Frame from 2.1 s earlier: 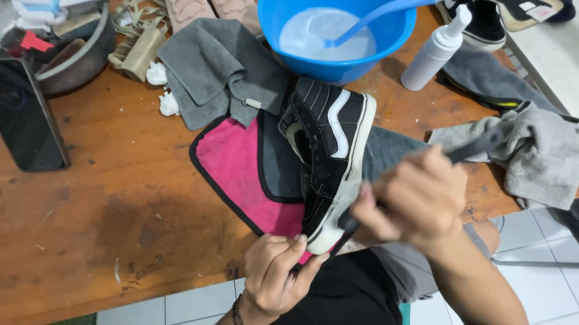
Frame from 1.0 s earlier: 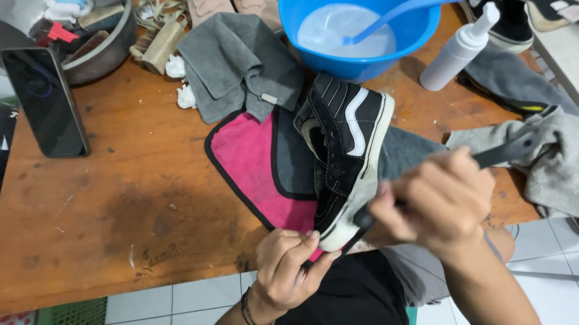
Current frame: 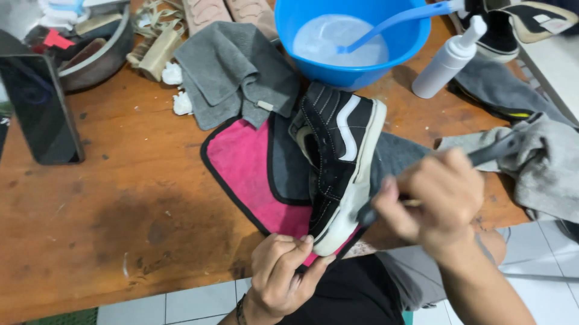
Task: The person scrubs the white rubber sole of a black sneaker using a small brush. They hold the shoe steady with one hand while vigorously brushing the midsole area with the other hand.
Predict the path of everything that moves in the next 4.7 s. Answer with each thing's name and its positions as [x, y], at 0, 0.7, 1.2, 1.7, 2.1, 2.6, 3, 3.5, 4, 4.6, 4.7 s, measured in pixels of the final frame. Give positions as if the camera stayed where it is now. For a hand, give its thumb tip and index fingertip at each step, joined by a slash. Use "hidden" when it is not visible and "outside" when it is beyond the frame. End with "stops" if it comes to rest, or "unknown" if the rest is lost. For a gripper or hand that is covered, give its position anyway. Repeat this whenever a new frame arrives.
small black cleaning brush: [434, 181] [428, 200] [430, 210] [438, 193] [437, 197] [436, 222] [445, 189] [432, 224] [438, 206] [454, 182] [454, 180]
left hand: [332, 252]/[310, 242] [334, 254]/[313, 243] [334, 253]/[316, 244] [338, 255]/[319, 245] [342, 256]/[321, 246] [342, 261]/[327, 249] [338, 260]/[323, 248] [333, 258]/[319, 249] [343, 257]/[324, 252] [345, 257]/[328, 251] [345, 258]/[329, 249]
right hand: [390, 174]/[406, 198] [386, 195]/[398, 213] [386, 203]/[389, 217] [399, 188]/[415, 210] [392, 191]/[406, 206] [390, 218]/[401, 233] [406, 180]/[416, 204] [391, 222]/[402, 239] [395, 199]/[405, 217] [404, 183]/[415, 202] [412, 171]/[422, 194]

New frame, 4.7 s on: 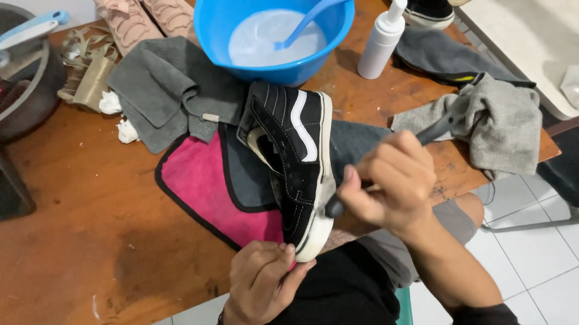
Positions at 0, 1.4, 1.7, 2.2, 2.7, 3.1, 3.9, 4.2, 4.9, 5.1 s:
small black cleaning brush: [391, 164] [386, 198] [381, 202] [388, 188] [387, 179] [381, 183] [364, 166] [412, 110] [368, 155] [353, 189]
left hand: [312, 258]/[293, 253] [316, 258]/[295, 252] [317, 259]/[295, 253] [317, 260]/[295, 254] [316, 259]/[295, 254] [314, 258]/[292, 252] [308, 252]/[285, 249] [302, 253]/[278, 249] [299, 259]/[277, 251] [301, 262]/[278, 252]
right hand: [349, 163]/[366, 183] [343, 197]/[352, 205] [339, 204]/[354, 213] [341, 192]/[354, 201] [351, 174]/[364, 191] [350, 183]/[358, 197] [332, 170]/[346, 181] [388, 90]/[401, 118] [318, 165]/[343, 176] [302, 204]/[330, 214]

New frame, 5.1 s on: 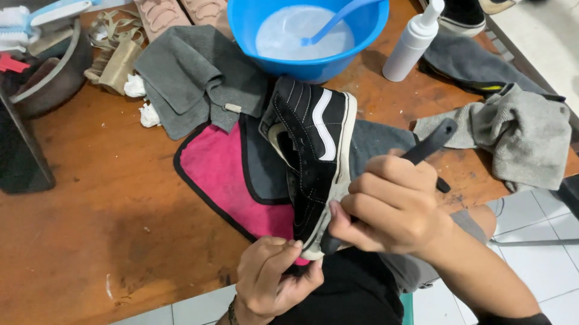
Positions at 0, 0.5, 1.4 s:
small black cleaning brush: [385, 188] [416, 100] [400, 91]
right hand: [331, 199]/[356, 212] [407, 84]/[422, 101] [509, 105]/outside

